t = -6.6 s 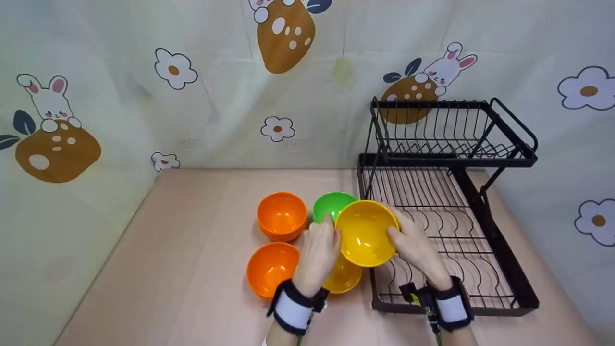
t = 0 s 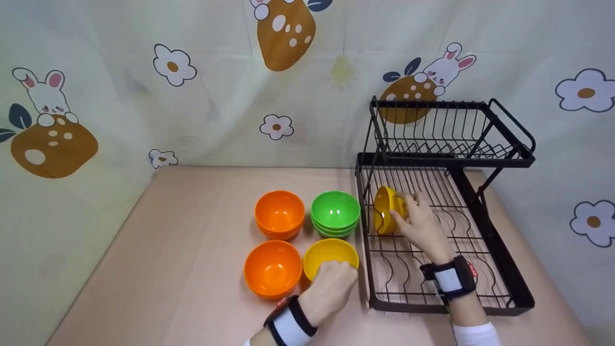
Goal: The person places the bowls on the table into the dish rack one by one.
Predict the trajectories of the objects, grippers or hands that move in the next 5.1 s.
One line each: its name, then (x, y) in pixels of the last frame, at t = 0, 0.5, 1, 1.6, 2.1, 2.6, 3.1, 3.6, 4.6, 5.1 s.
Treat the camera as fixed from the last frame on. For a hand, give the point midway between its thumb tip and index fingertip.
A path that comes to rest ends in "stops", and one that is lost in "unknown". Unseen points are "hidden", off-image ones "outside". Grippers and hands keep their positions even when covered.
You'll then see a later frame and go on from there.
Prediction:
yellow plastic bowl: hidden (345, 251) (362, 236) (371, 231) (379, 229) (403, 215) (421, 204) (434, 198) (416, 198) (405, 205)
right hand: (389, 207) (381, 220) (375, 224) (378, 220) (386, 215) (416, 201) (439, 190) (455, 188) (423, 184) (408, 190)

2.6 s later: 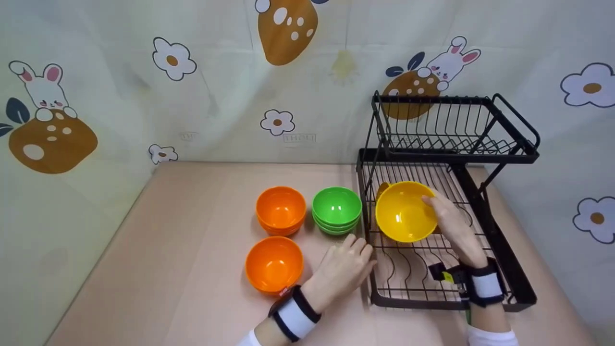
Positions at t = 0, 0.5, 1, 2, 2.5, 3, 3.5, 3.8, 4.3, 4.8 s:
yellow plastic bowl: (406, 211) (425, 200) (438, 194) (419, 194) (408, 201) (406, 204) (408, 206) (409, 207) (414, 199) (414, 199)
right hand: (418, 197) (441, 186) (458, 184) (425, 180) (410, 186) (405, 187) (405, 188) (406, 187) (414, 187) (407, 200)

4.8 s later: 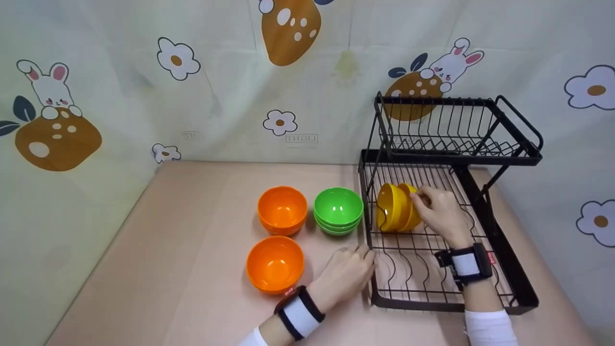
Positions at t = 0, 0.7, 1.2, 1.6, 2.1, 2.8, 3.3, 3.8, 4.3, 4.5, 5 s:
green plastic bowl: (338, 206) (338, 205) (338, 205) (339, 205) (339, 205) (341, 205) (358, 199) (379, 203) (389, 209) (390, 209) (403, 207)
left hand: (367, 264) (347, 232) (345, 228) (340, 230) (339, 229) (341, 225) (352, 225) (367, 230) (377, 237) (379, 238) (388, 238)
right hand: (409, 201) (399, 211) (383, 224) (377, 231) (379, 230) (389, 211) (391, 206) (396, 199) (404, 198) (405, 200) (417, 197)

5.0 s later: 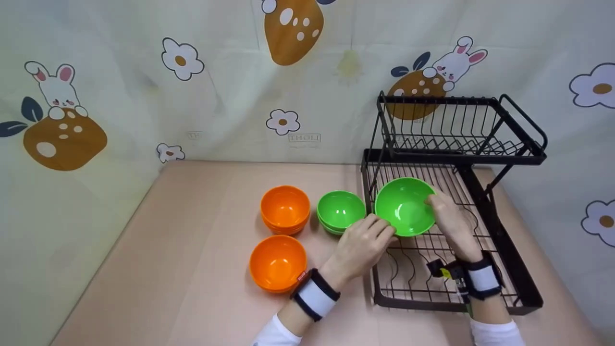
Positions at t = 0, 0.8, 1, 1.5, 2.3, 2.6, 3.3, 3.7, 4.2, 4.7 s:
green plastic bowl: (406, 207) (448, 194) (453, 193) (457, 192) (438, 200) (433, 202) stops
left hand: (391, 237) (376, 256) stops
right hand: (420, 196) (465, 184) (468, 183) (467, 185) (443, 188) (435, 188) (428, 189) (429, 190) (431, 188) (435, 187)

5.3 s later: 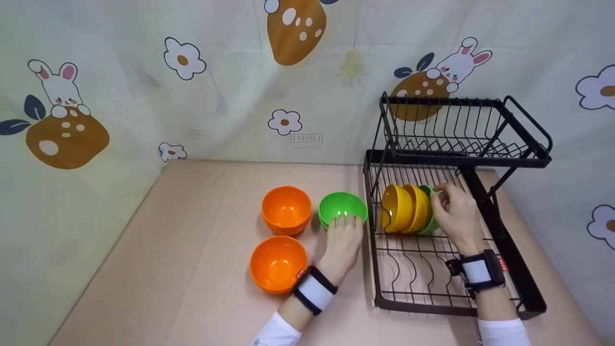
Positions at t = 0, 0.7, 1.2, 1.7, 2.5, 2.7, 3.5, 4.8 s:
green plastic bowl: (343, 209) (343, 208) (344, 208) (355, 197) (390, 205) (394, 207) (401, 211) (468, 194)
right hand: (432, 195) (430, 196) (427, 197) (414, 201) (406, 196) (407, 196) (419, 197) (490, 185)

